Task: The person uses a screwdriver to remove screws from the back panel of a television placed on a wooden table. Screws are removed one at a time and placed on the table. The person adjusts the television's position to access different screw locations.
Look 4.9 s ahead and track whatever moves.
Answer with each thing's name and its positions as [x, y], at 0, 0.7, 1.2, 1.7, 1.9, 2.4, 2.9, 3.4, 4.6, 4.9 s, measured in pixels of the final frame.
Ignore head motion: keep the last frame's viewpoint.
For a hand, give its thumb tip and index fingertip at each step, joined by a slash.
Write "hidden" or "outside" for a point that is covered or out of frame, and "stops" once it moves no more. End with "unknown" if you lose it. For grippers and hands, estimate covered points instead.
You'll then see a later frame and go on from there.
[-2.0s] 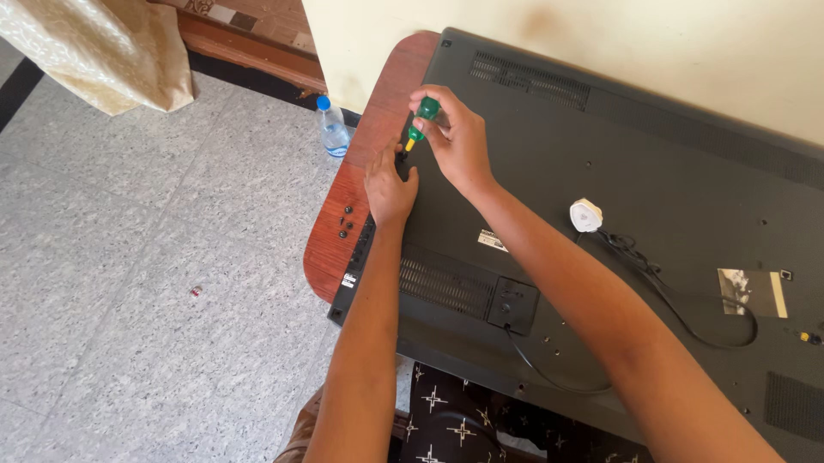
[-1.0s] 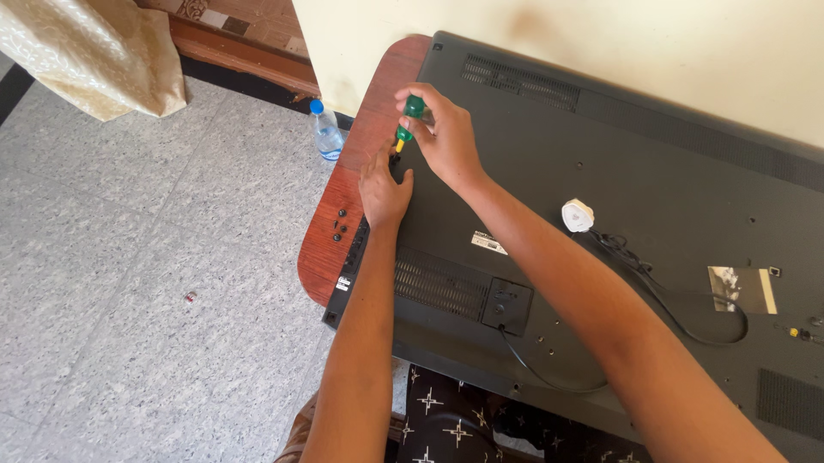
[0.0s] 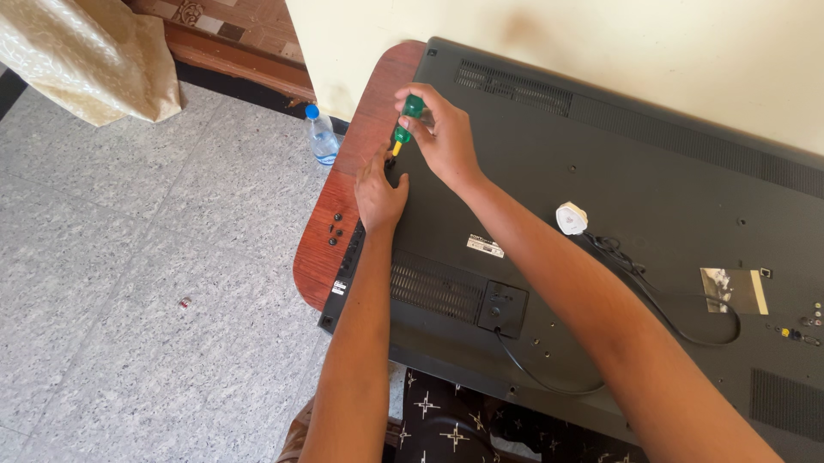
left hand: [403, 178]/[385, 141] [402, 174]/[386, 141] [394, 174]/[387, 142] [393, 176]/[389, 148] [393, 174]/[389, 148] [393, 174]/[388, 150] [397, 154]/[391, 142] [406, 134]/[402, 119] [402, 142]/[398, 119] [407, 147]/[394, 129]
right hand: [400, 118]/[401, 94] [399, 116]/[394, 92] [402, 117]/[396, 94] [400, 116]/[395, 91] [400, 113]/[397, 88] [391, 107]/[387, 105] [400, 123]/[369, 118] [404, 118]/[372, 100] [413, 123]/[399, 128] [404, 119]/[396, 112]

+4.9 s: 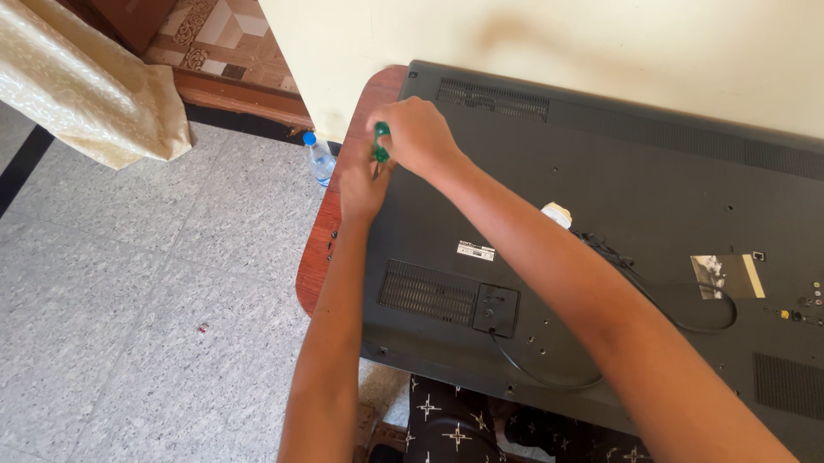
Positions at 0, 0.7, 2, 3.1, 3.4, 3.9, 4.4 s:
green and yellow screwdriver: [380, 152] [371, 151] [395, 160] [560, 248] [538, 220] [408, 151] [396, 155]
left hand: [393, 162]/[378, 146] [386, 165]/[369, 162] [392, 173]/[387, 164] [374, 178]/[370, 176] [355, 161]/[351, 151] [399, 201]/[373, 187] [400, 200]/[375, 186]
right hand: [384, 137]/[375, 131] [379, 148]/[391, 139] [407, 159]/[394, 157] [618, 264]/[611, 252] [591, 235]/[588, 218] [415, 132]/[399, 124] [404, 134]/[389, 127]

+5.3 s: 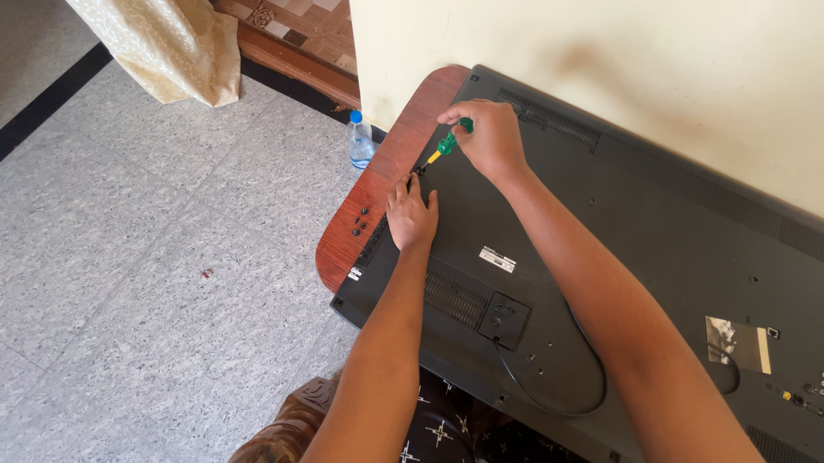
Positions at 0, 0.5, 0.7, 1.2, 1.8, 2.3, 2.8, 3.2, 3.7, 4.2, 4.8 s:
green and yellow screwdriver: [447, 144] [435, 143] [430, 151] [434, 153] [435, 148] [416, 138] [410, 142] [415, 134] [416, 153] [520, 191] [629, 309]
left hand: [433, 193]/[411, 175] [433, 192]/[412, 173] [434, 191]/[412, 173] [430, 193]/[410, 175] [419, 158]/[402, 127] [417, 144]/[411, 127] [419, 152]/[411, 140] [417, 159]/[408, 140] [422, 166]/[418, 150] [419, 174]/[409, 169] [388, 168]/[370, 158]
right hand: [456, 128]/[442, 117] [425, 127]/[429, 114] [426, 137]/[421, 128] [451, 146]/[434, 147] [443, 140]/[425, 132] [411, 143]/[413, 129] [407, 139]/[414, 134] [409, 137]/[416, 135] [430, 142]/[434, 144] [556, 194]/[555, 186] [678, 338]/[673, 328]

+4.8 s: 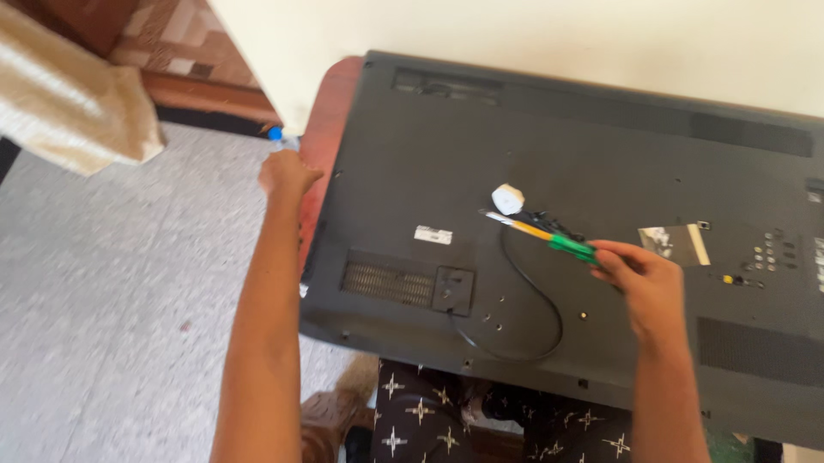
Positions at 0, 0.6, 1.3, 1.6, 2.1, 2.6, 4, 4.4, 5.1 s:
green and yellow screwdriver: [556, 240] [612, 249] [425, 16] [389, 23] [379, 28] [381, 26] [387, 36] [382, 42] [390, 47]
left hand: [318, 173]/[299, 168] [298, 229]/[290, 236] [398, 201]/[387, 185] stops
right hand: [601, 253]/[598, 246] [660, 281]/[653, 268] outside [389, 5]/outside [377, 9]/outside [380, 7]/outside [396, 15]/[384, 7] [386, 33]/[373, 33] [397, 45]/[378, 38]

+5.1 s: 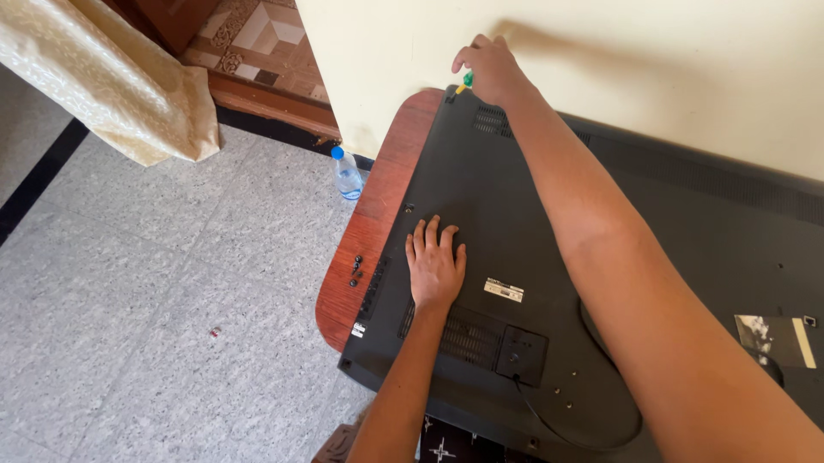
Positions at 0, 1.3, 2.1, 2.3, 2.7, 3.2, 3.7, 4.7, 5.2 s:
green and yellow screwdriver: [469, 80] [470, 73] [470, 69] [467, 70] [465, 71] [478, 72] [480, 60] outside outside
left hand: [462, 247]/[452, 227] [462, 246]/[451, 226] [462, 245]/[451, 225] [462, 245]/[451, 225] [462, 245]/[450, 224] [461, 245]/[450, 225] [458, 244]/[447, 224] [608, 366]/[611, 349] [625, 419]/[636, 387]
right hand: [477, 79]/[457, 70] [475, 70]/[472, 60] [474, 38]/[471, 33] [474, 42]/[474, 27] [461, 52]/[480, 39] [495, 62]/[485, 61] [501, 47]/[503, 39] outside outside

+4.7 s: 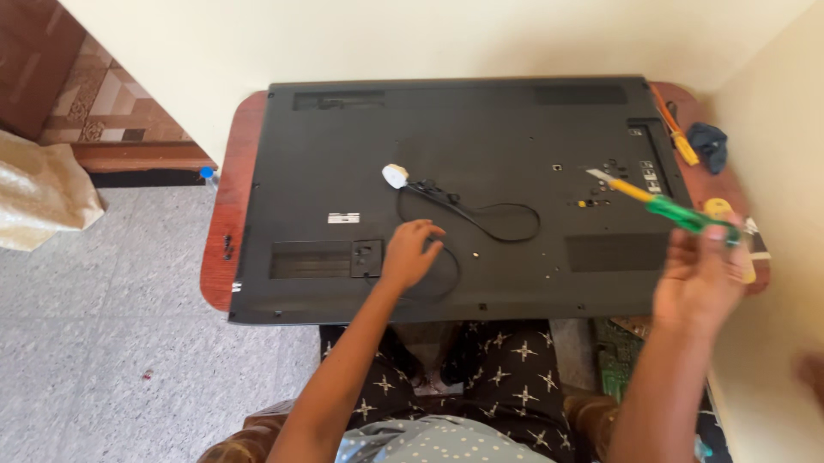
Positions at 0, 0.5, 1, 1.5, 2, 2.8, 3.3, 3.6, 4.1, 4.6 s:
green and yellow screwdriver: [658, 205] outside outside outside outside [551, 214] [502, 212] [525, 200] [558, 211] [581, 232]
black power cord with white plug: [444, 199] [444, 199] [444, 199] [444, 199] [444, 199] [424, 198] [419, 201] [389, 190] [394, 183] [394, 183]
left hand: [439, 243]/[439, 231] [477, 285]/[477, 258] [474, 284]/[476, 256] [474, 282]/[475, 256] [472, 280]/[474, 254] [454, 243]/[450, 209] [411, 199]/[411, 194] [382, 190]/[383, 171] [486, 241]/[483, 207] [449, 237]/[446, 213]
right hand: [714, 230]/[729, 218] outside outside outside outside [598, 208]/[585, 209] [537, 218]/[516, 222] [558, 206]/[537, 209] [601, 226]/[581, 226] [619, 247]/[606, 249]

